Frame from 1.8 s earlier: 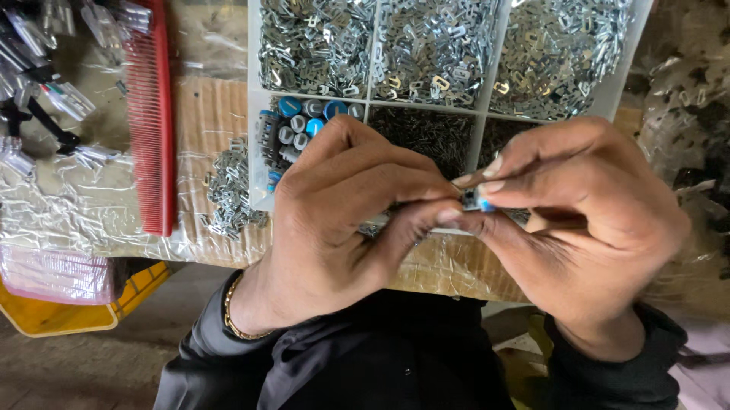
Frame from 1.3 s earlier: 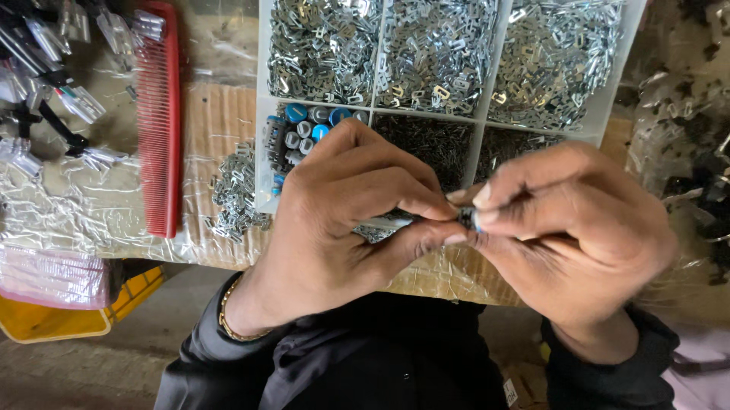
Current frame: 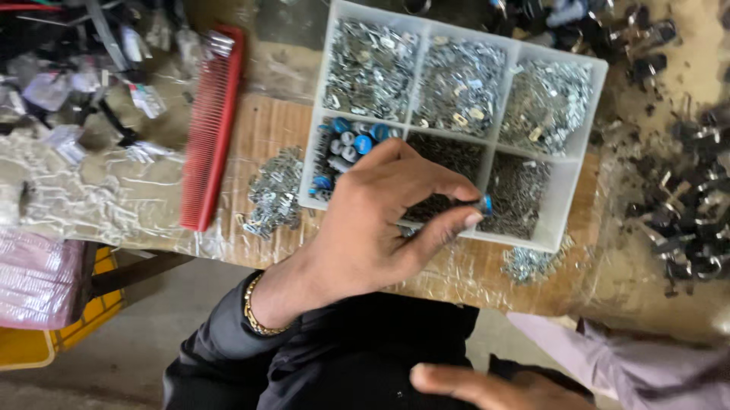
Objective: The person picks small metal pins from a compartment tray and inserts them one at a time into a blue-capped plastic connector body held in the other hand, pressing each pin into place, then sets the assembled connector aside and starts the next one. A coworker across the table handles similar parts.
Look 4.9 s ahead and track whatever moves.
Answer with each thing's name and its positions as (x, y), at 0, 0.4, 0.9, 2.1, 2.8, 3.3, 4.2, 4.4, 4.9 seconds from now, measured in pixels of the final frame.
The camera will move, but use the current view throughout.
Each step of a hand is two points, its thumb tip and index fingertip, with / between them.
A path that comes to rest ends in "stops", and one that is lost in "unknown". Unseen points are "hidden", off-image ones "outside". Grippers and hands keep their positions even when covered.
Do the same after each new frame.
blue-capped grey lock cylinder: (479, 205) (474, 207) (450, 240) (429, 145) (437, 174) (446, 172) (436, 167) (438, 168) (462, 170)
left hand: (469, 222)/(466, 198) (470, 221)/(466, 197) (435, 253)/(441, 228) (387, 161)/(381, 149) (380, 175)/(393, 160) (387, 167)/(396, 151) (370, 175)/(380, 151) (367, 171)/(377, 155) (414, 189)/(413, 175)
right hand: outside outside (468, 235)/(476, 207) (441, 142)/(437, 123) (427, 199)/(439, 157) (429, 192)/(447, 161) (424, 186)/(441, 153) (426, 187)/(443, 153) (454, 191)/(470, 150)

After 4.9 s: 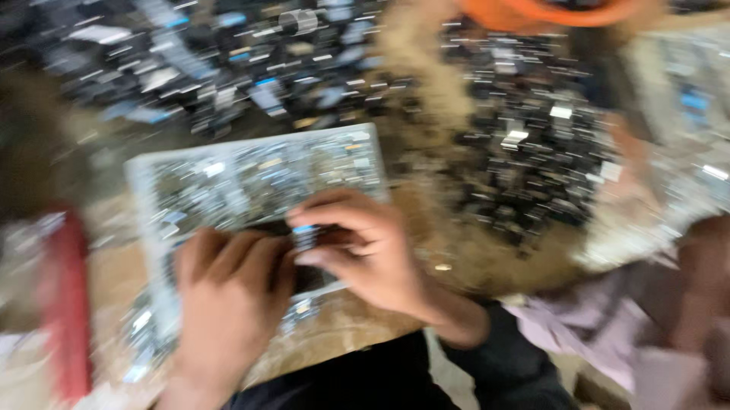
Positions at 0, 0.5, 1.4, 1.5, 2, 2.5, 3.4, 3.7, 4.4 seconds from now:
blue-capped grey lock cylinder: (303, 238) (321, 251) (288, 297) (288, 311) (445, 316) (429, 361) (456, 278) (468, 287) (440, 372)
left hand: (286, 264)/(278, 255) (296, 262)/(280, 259) (275, 316)/(256, 301) (273, 333)/(254, 312) (350, 317)/(354, 284) (464, 178)/(476, 163) (408, 330)/(404, 314) (325, 362)/(327, 350) (335, 359)/(337, 333)
right hand: (309, 255)/(298, 222) (324, 260)/(327, 237) (286, 307)/(295, 285) (288, 321)/(298, 302) (443, 338)/(461, 285) (425, 383)/(437, 349) (455, 296)/(475, 269) (465, 306)/(487, 265) (438, 393)/(446, 344)

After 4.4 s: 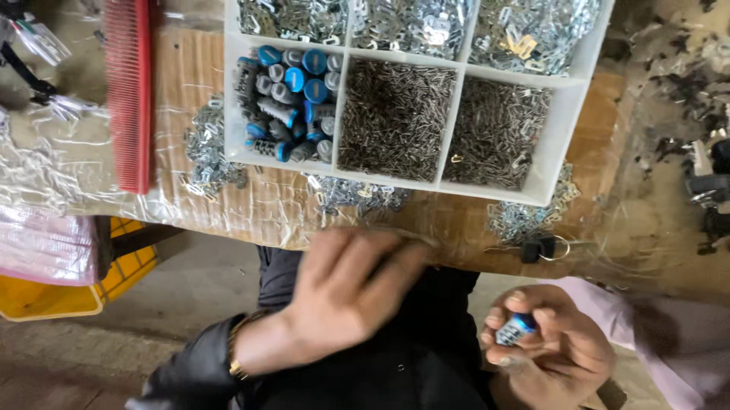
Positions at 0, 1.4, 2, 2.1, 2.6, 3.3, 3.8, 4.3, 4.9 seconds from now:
blue-capped grey lock cylinder: (514, 329) (427, 306) (475, 327) (481, 331) (463, 327) (375, 336) (386, 303) (404, 304) (369, 323)
left hand: (405, 265)/(422, 242) (411, 305)/(415, 296) (445, 276)/(471, 243) (466, 263)/(483, 209) (388, 303)/(396, 289) (359, 338)/(366, 305) (285, 275)/(284, 255) (380, 299)/(383, 287) (361, 343)/(344, 309)
right hand: (499, 345)/(540, 307) (424, 322)/(437, 290) (472, 349)/(485, 311) (474, 354)/(495, 321) (450, 344)/(476, 312) (380, 340)/(380, 307) (380, 321)/(391, 281) (404, 314)/(413, 278) (375, 353)/(370, 311)

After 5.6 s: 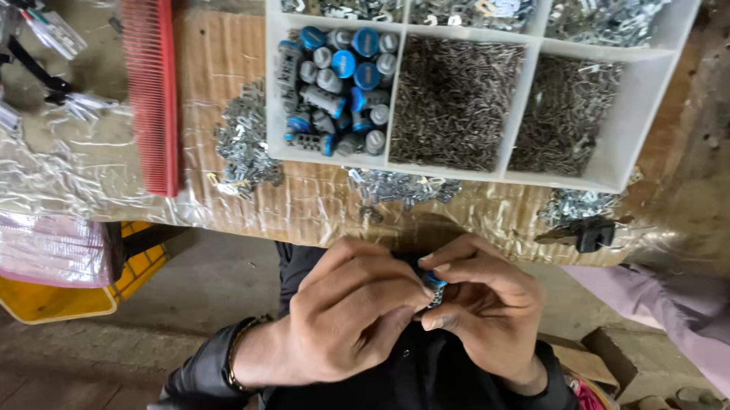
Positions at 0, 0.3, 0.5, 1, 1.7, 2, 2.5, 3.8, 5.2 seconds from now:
blue-capped grey lock cylinder: (435, 290) (431, 329) (430, 316) (442, 297) (414, 301) (416, 291) (436, 290) (404, 333) (390, 215)
black-headed keys on a ring: (593, 235) (593, 235) (593, 235) (593, 235) (593, 235) (593, 235) (593, 235) (593, 235) (438, 235)
left hand: (414, 304)/(413, 295) (412, 342)/(418, 328) (369, 278)/(377, 273) (304, 232)/(269, 190) (320, 248)/(298, 201) (310, 249)/(300, 248) (406, 327)/(417, 311) (399, 348)/(406, 318) (374, 182)/(371, 177)
right hand: (435, 305)/(445, 266) (429, 338)/(429, 311) (431, 333)/(431, 294) (434, 315)/(448, 271) (411, 322)/(419, 279) (413, 313)/(419, 267) (445, 312)/(447, 270) (413, 347)/(408, 308) (411, 231)/(407, 213)

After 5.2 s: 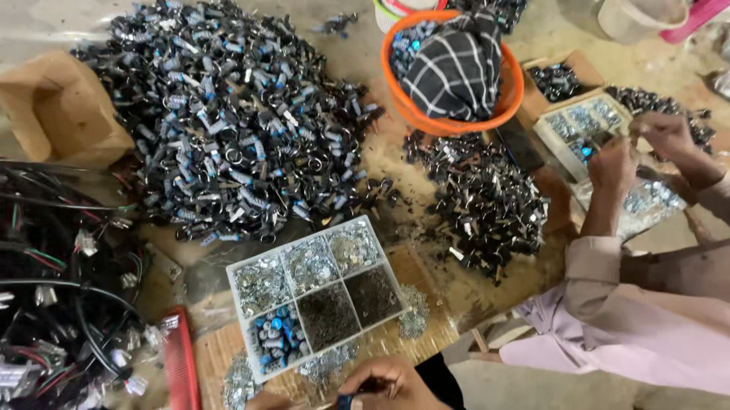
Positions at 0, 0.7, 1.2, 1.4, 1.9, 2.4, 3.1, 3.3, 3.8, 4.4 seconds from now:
blue-capped grey lock cylinder: (344, 402) (236, 363) hidden hidden hidden hidden hidden hidden hidden hidden
black-headed keys on a ring: (370, 389) outside hidden hidden hidden hidden hidden hidden hidden hidden
blue-capped grey lock cylinder: hidden hidden hidden hidden hidden (366, 303) (358, 313) (360, 313) (358, 320) (355, 307)
left hand: (327, 387)/(323, 385) (284, 348)/(269, 342) (272, 358)/(277, 325) (274, 368)/(271, 331) (266, 371)/(266, 345) (322, 329)/(316, 325) (334, 315)/(326, 312) (336, 329)/(327, 326) (347, 327)/(342, 320) (331, 316)/(322, 313)
right hand: (356, 400)/(348, 389) (404, 374)/(395, 347) (393, 330)/(387, 310) (371, 330)/(365, 312) (365, 331)/(360, 316) (375, 299)/(364, 287) (359, 329)/(355, 297) (361, 330)/(358, 298) (359, 335)/(356, 305) (356, 323)/(354, 290)

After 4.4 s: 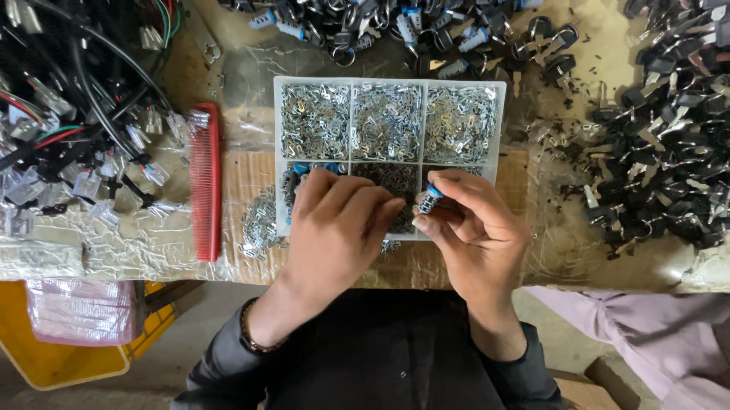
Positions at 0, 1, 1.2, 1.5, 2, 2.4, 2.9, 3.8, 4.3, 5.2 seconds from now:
blue-capped grey lock cylinder: (430, 199) (427, 202) (428, 203) (421, 208) (413, 212) (426, 202) (417, 211) (427, 202) (424, 211) (423, 212)
left hand: (395, 197)/(386, 190) (389, 204)/(383, 185) (391, 200)/(381, 190) (400, 219)/(402, 206) (402, 223)/(398, 212) (398, 215)/(396, 203) (389, 218)/(392, 213) (383, 197)/(389, 186) (396, 213)/(394, 196) (403, 202)/(391, 194)
right hand: (421, 217)/(439, 180) (417, 220)/(433, 183) (419, 222)/(438, 183) (415, 224)/(432, 189) (409, 224)/(421, 199) (417, 220)/(436, 182) (413, 223)/(427, 201) (418, 222)/(435, 186) (414, 226)/(435, 197) (414, 224)/(435, 201)

